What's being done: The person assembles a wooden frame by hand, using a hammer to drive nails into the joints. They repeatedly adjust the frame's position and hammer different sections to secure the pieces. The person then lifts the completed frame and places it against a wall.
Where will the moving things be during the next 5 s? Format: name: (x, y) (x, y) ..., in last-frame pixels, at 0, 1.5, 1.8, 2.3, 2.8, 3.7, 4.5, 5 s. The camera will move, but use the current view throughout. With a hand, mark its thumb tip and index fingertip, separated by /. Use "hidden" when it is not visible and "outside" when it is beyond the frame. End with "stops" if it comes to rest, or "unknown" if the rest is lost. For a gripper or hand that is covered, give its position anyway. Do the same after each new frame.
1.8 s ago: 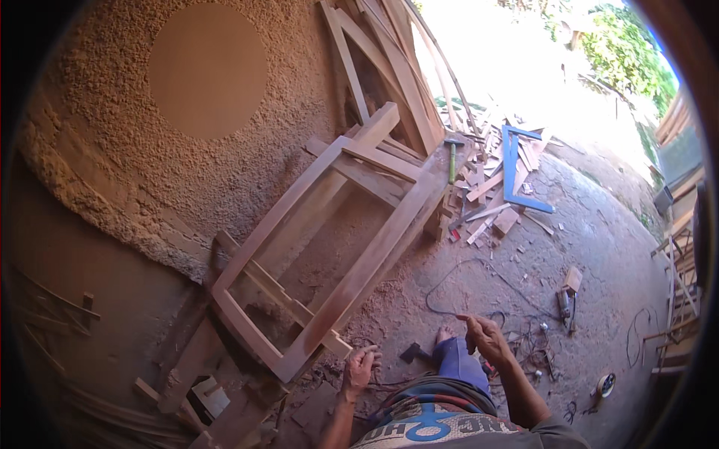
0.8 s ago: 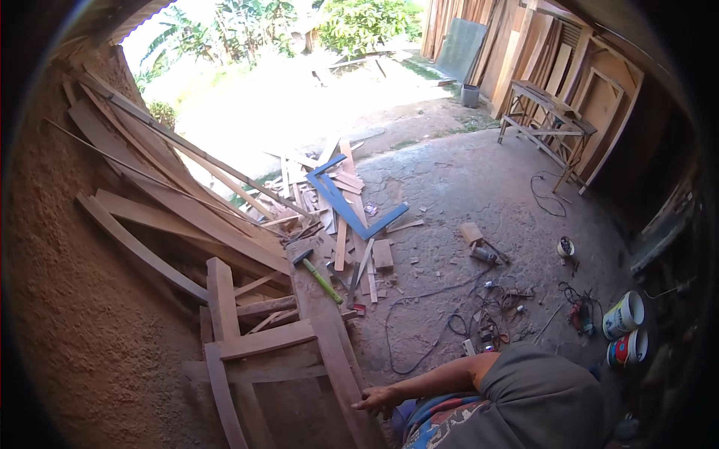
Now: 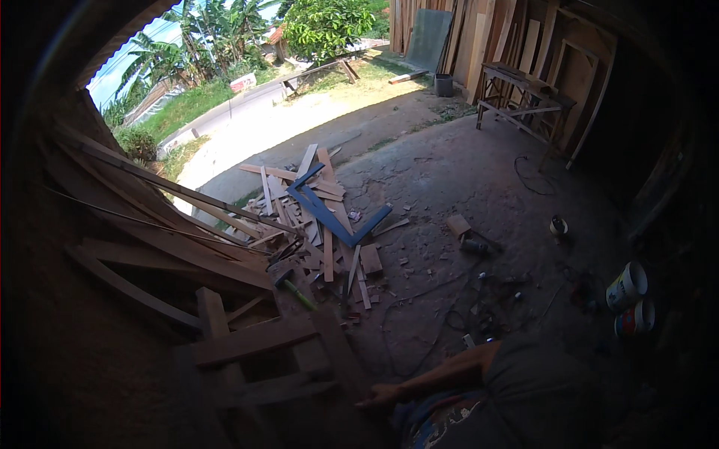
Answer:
wooden window frame with glass pane: (286, 398) (418, 146) (457, 116) (521, 73) (576, 80) (621, 139) (630, 134) (619, 112)
left hand: outside (408, 103)/(403, 118) (441, 83)/(435, 95) (485, 68)/(479, 76) (526, 59)/(520, 65) (595, 94)/(597, 104) (616, 96)/(615, 103) (604, 75)/(605, 83)
right hand: (357, 406)/(364, 409) (458, 194)/(448, 204) (488, 165)/(481, 171) (563, 120)/(563, 123) (614, 117)/(615, 121) (651, 182)/(654, 190) (655, 169)/(656, 178) (645, 152)/(645, 160)

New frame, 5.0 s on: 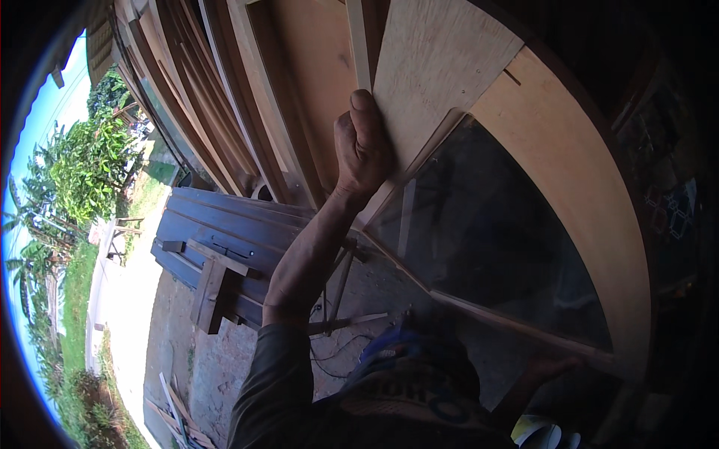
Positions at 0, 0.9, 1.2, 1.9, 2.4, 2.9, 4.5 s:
wooden window frame with glass pane: (494, 230) (516, 238) (496, 269) (484, 293) (531, 324) (578, 374) hidden
left hand: (347, 93)/(375, 131) (411, 143)/(422, 171) (392, 179)/(380, 175) (398, 174)/(376, 159) (440, 216)/(396, 178) (541, 252)/(558, 249) unknown
right hand: (579, 364)/(580, 342) (595, 298)/(591, 284) (568, 328)/(570, 320) (563, 363)/(556, 342) (585, 386)/(579, 365) (588, 420)/(590, 417) unknown

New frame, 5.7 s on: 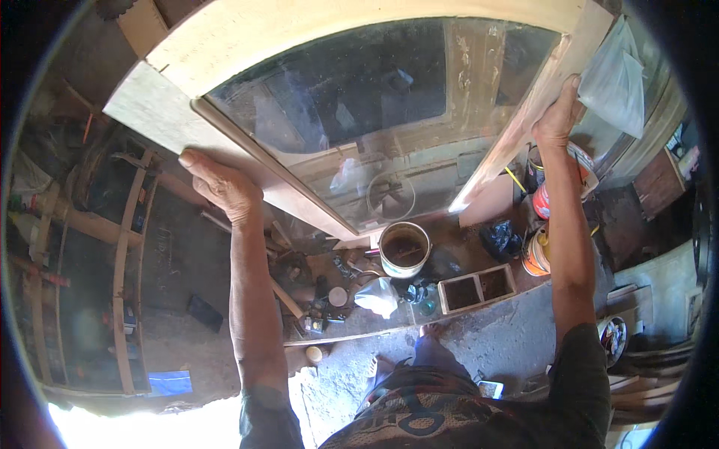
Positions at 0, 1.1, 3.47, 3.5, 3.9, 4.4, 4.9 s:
left hand: (183, 154)/(217, 151) (235, 114)/(252, 122) outside outside outside (218, 440)/(212, 434) outside/(201, 439)
right hand: (579, 79)/(559, 64) (468, 55)/(461, 60) (299, 448)/(296, 446) (297, 448)/(294, 448) (245, 442)/(248, 440) (215, 430)/(219, 429) (199, 442)/(204, 438)

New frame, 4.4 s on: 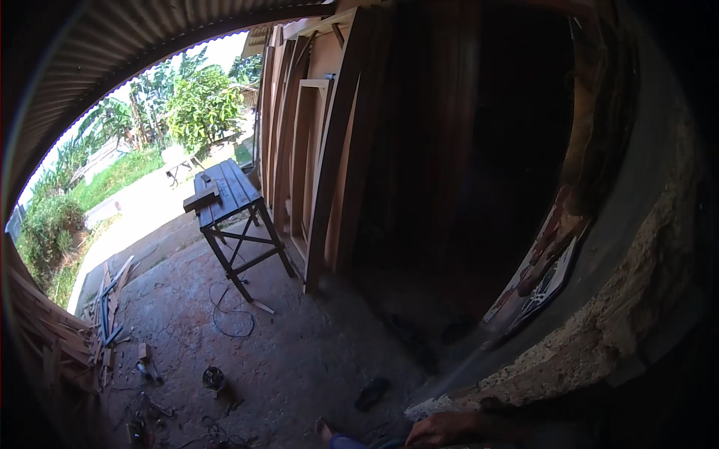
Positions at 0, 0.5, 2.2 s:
left hand: (375, 447)/(372, 432) (303, 422)/(311, 402) (250, 414)/(254, 409)
right hand: (415, 446)/(406, 442) (347, 430)/(349, 424) (310, 424)/(315, 419)

